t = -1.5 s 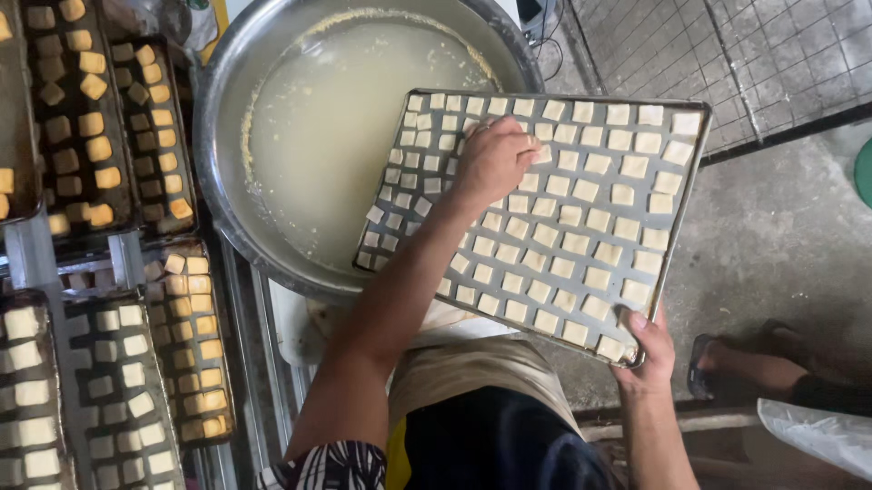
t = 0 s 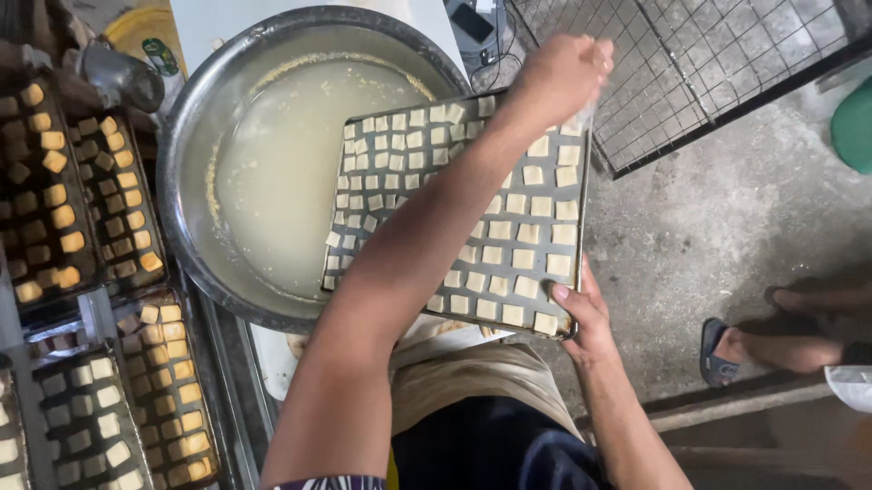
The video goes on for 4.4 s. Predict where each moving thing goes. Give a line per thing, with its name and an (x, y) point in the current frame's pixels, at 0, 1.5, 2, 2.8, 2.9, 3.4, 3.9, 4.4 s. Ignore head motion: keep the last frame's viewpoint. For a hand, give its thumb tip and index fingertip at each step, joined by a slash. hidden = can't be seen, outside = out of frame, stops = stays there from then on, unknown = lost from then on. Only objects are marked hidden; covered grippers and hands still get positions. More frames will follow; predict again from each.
light grey baking tray of dough squares: (456, 211) (500, 211) (515, 222) (517, 216) (518, 219) (523, 222) stops
left hand: (605, 59)/(610, 77) (493, 120)/(502, 115) (454, 166)/(464, 175) (464, 166)/(472, 174) (441, 161)/(450, 162) (411, 172)/(422, 172) (403, 170)/(415, 175) (385, 165)/(410, 162)
right hand: (556, 299)/(559, 250) (614, 280)/(616, 227) (632, 289)/(623, 243) (636, 291)/(634, 237) (638, 292)/(634, 238) (642, 300)/(638, 243) (643, 300)/(639, 244) (644, 302)/(639, 251)

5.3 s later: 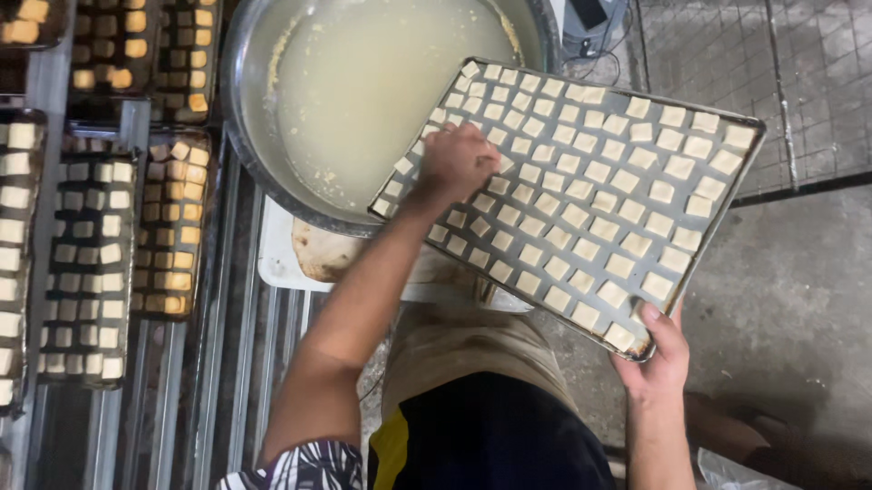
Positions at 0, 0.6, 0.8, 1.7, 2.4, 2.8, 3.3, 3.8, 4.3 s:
light grey baking tray of dough squares: (565, 195) (569, 209) (569, 218) (522, 269) (535, 330) (544, 333) (548, 322) (551, 319) (549, 290)
left hand: (492, 170)/(494, 170) (396, 168)/(401, 175) (395, 174)/(407, 175) (336, 455)/(339, 453) (603, 228)/(604, 241) (584, 190)/(587, 206) (588, 185)/(589, 195) (625, 202)/(623, 214) (570, 280)/(555, 296)
right hand: (648, 316)/(671, 258) (643, 320)/(672, 265) (633, 343)/(659, 291) (639, 398)/(693, 329) (674, 481)/(696, 404) (675, 482)/(700, 406) (674, 467)/(708, 394) (675, 451)/(701, 386) (701, 388)/(701, 336)

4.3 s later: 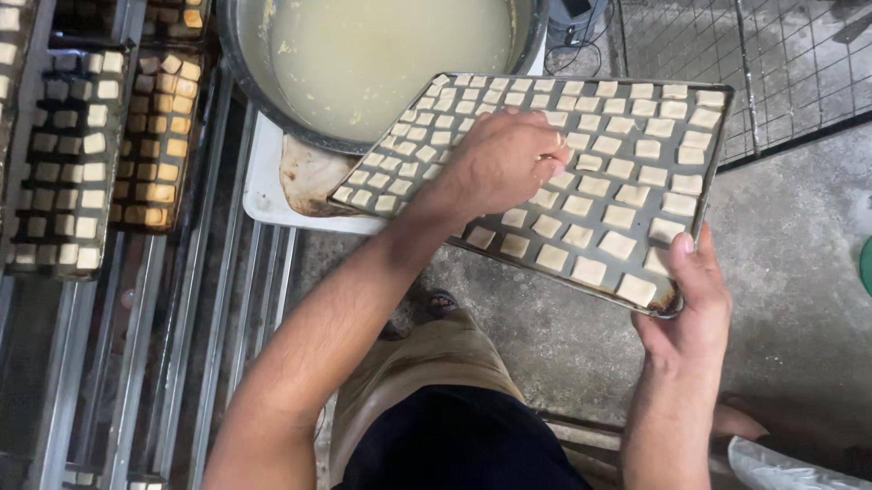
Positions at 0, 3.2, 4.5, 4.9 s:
dark baking tray of dough squares: hidden (41, 271) (135, 179) (273, 159)
left hand: (559, 166)/(544, 185) outside outside (309, 488)/(317, 489)

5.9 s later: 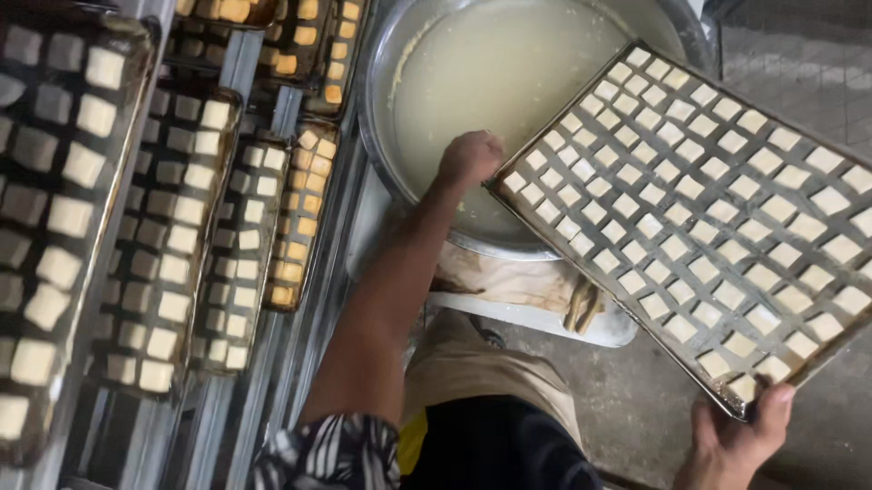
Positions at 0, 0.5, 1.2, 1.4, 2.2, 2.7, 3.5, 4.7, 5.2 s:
dark baking tray of dough squares: (702, 218) (655, 205) (604, 191) (622, 199) (596, 194) (627, 193) (612, 191) (693, 205) (684, 198)
left hand: (499, 160)/(495, 166) (491, 110)/(499, 128) (475, 111)/(469, 120) (440, 142)/(437, 153) (545, 113)/(547, 114) (588, 139)/(591, 161) (648, 200)/(644, 202) (552, 169)/(550, 180) (542, 187)/(539, 197)

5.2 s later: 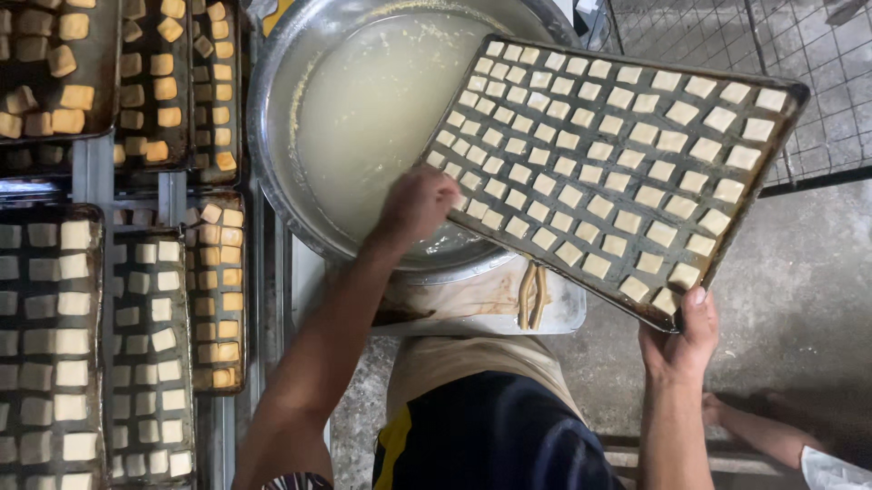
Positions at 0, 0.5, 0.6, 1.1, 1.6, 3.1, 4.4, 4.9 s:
dark baking tray of dough squares: (599, 166) (599, 177) (599, 183) (584, 196) (534, 189) (565, 203) (589, 230) (559, 271)
left hand: (456, 198)/(455, 209) (422, 167)/(422, 176) (378, 162)/(377, 171) (496, 105)/(508, 119) (704, 56)/(708, 61) (509, 86)/(520, 99) (655, 264)/(646, 267) (426, 290)/(424, 286)
right hand: (695, 299)/(685, 296) (700, 311)/(684, 293) (704, 320)/(688, 309) (683, 321)/(669, 308) (641, 297)/(630, 276) (680, 315)/(669, 290) (720, 330)/(706, 316) (680, 365)/(664, 339)

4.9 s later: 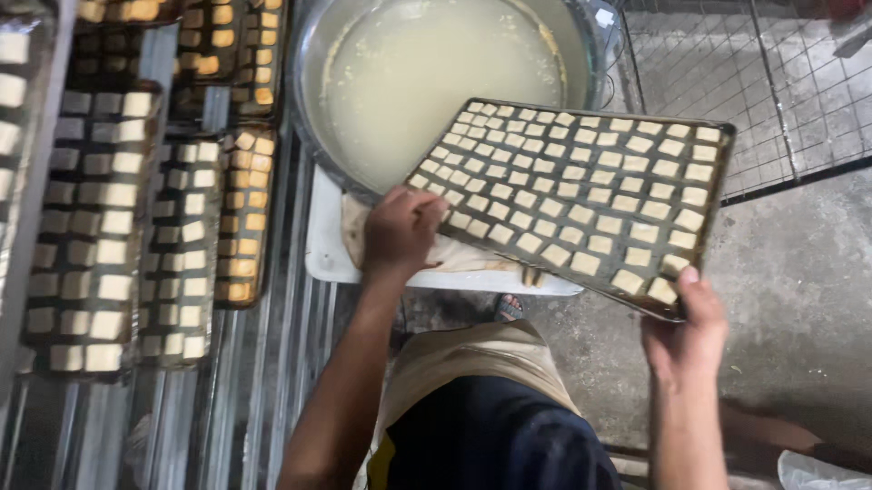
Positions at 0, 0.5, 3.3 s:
dark baking tray of dough squares: (570, 193) (565, 220) hidden
left hand: (442, 212)/(440, 212) (359, 297)/(364, 294) (407, 440)/(401, 431)
right hand: (681, 274)/(667, 257) (703, 309)/(700, 304) unknown

